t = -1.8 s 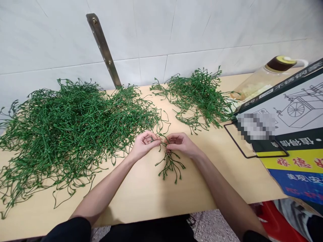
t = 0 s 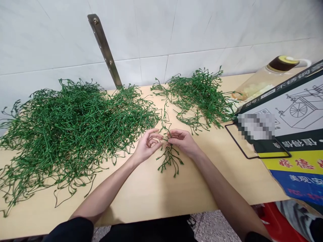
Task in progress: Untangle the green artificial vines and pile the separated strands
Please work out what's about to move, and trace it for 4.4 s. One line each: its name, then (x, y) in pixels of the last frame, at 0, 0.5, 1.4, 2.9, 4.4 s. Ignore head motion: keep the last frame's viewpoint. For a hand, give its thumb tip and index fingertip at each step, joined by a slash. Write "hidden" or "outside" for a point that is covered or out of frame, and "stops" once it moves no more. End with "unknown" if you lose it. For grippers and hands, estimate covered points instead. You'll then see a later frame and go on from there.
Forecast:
green artificial vine sprig: (168, 148) (168, 151) (170, 146) (162, 154) (162, 155)
left hand: (164, 144)/(159, 131) (163, 144)/(161, 142) (153, 134)/(149, 132) (156, 139)/(158, 135) (161, 143)/(163, 144)
right hand: (167, 141)/(168, 136) (167, 145)/(167, 138) (169, 138)/(171, 134) (166, 145)/(175, 142) (169, 146)/(177, 142)

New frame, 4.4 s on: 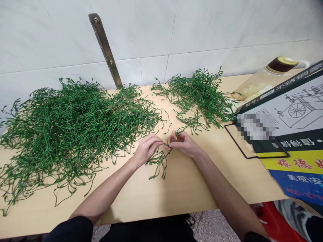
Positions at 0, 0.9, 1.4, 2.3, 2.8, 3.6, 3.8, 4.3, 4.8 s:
left hand: (161, 142)/(163, 143) (161, 143)/(164, 139) (161, 142)/(162, 137) (162, 147)/(162, 135) (161, 145)/(165, 142) (163, 144)/(162, 149) (163, 145)/(160, 149) (165, 148)/(163, 152) (161, 141)/(164, 140)

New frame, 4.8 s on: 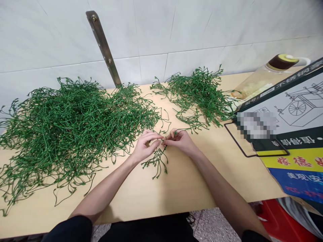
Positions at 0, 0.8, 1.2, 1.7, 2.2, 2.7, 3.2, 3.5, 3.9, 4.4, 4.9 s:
left hand: (161, 140)/(163, 139) (161, 141)/(163, 141) (162, 143)/(163, 142) (163, 142)/(161, 136) (161, 142)/(160, 137) (160, 141)/(159, 130) (163, 149)/(167, 146) (162, 147)/(162, 145) (162, 142)/(154, 137) (164, 145)/(162, 142) (161, 142)/(165, 141)

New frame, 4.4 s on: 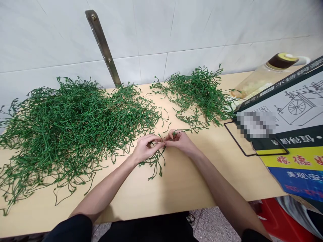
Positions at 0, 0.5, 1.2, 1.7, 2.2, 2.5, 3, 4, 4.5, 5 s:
green artificial vine sprig: (159, 153) (160, 152) (159, 151) (161, 148) (162, 148) (166, 141) (172, 133) (168, 148) (163, 146) (166, 144)
left hand: (164, 144)/(161, 141) (161, 142)/(165, 140) (160, 141)/(162, 140) (160, 140)/(161, 141) (159, 140)/(159, 143) (156, 139)/(157, 143) (147, 131)/(147, 123) (167, 150)/(167, 145) (163, 142)/(162, 142) (162, 140)/(163, 141)
right hand: (163, 143)/(173, 139) (164, 142)/(174, 139) (163, 142)/(175, 139) (162, 141)/(175, 143) (163, 143)/(168, 150) (171, 135)/(177, 144) (184, 125)/(194, 132) (171, 133)/(174, 132) (169, 134)/(167, 128) (164, 142)/(165, 138)

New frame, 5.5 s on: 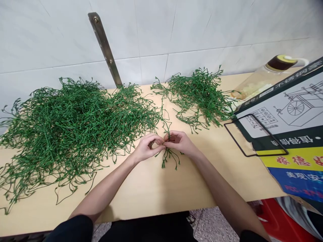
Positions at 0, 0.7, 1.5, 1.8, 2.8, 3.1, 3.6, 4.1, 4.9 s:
left hand: (165, 147)/(164, 143) (162, 143)/(163, 139) (160, 139)/(162, 138) (161, 140)/(161, 137) (163, 143)/(164, 143) (163, 141)/(156, 136) (162, 140)/(161, 135) (161, 139)/(161, 138) (151, 132)/(149, 126)
right hand: (163, 145)/(166, 141) (163, 146)/(169, 142) (164, 142)/(167, 138) (164, 139)/(169, 137) (163, 144)/(165, 140) (162, 147)/(164, 142) (162, 144)/(166, 140) (164, 141)/(168, 138) (164, 139)/(168, 136)

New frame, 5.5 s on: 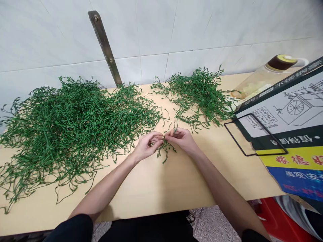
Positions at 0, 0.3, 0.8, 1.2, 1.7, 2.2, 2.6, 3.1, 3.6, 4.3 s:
left hand: (163, 142)/(163, 136) (161, 139)/(161, 136) (163, 142)/(164, 137) (165, 144)/(166, 144) (163, 142)/(164, 142) (165, 146)/(165, 140) (167, 150)/(165, 146) (167, 147)/(165, 141) (167, 147)/(164, 144) (162, 142)/(163, 142)

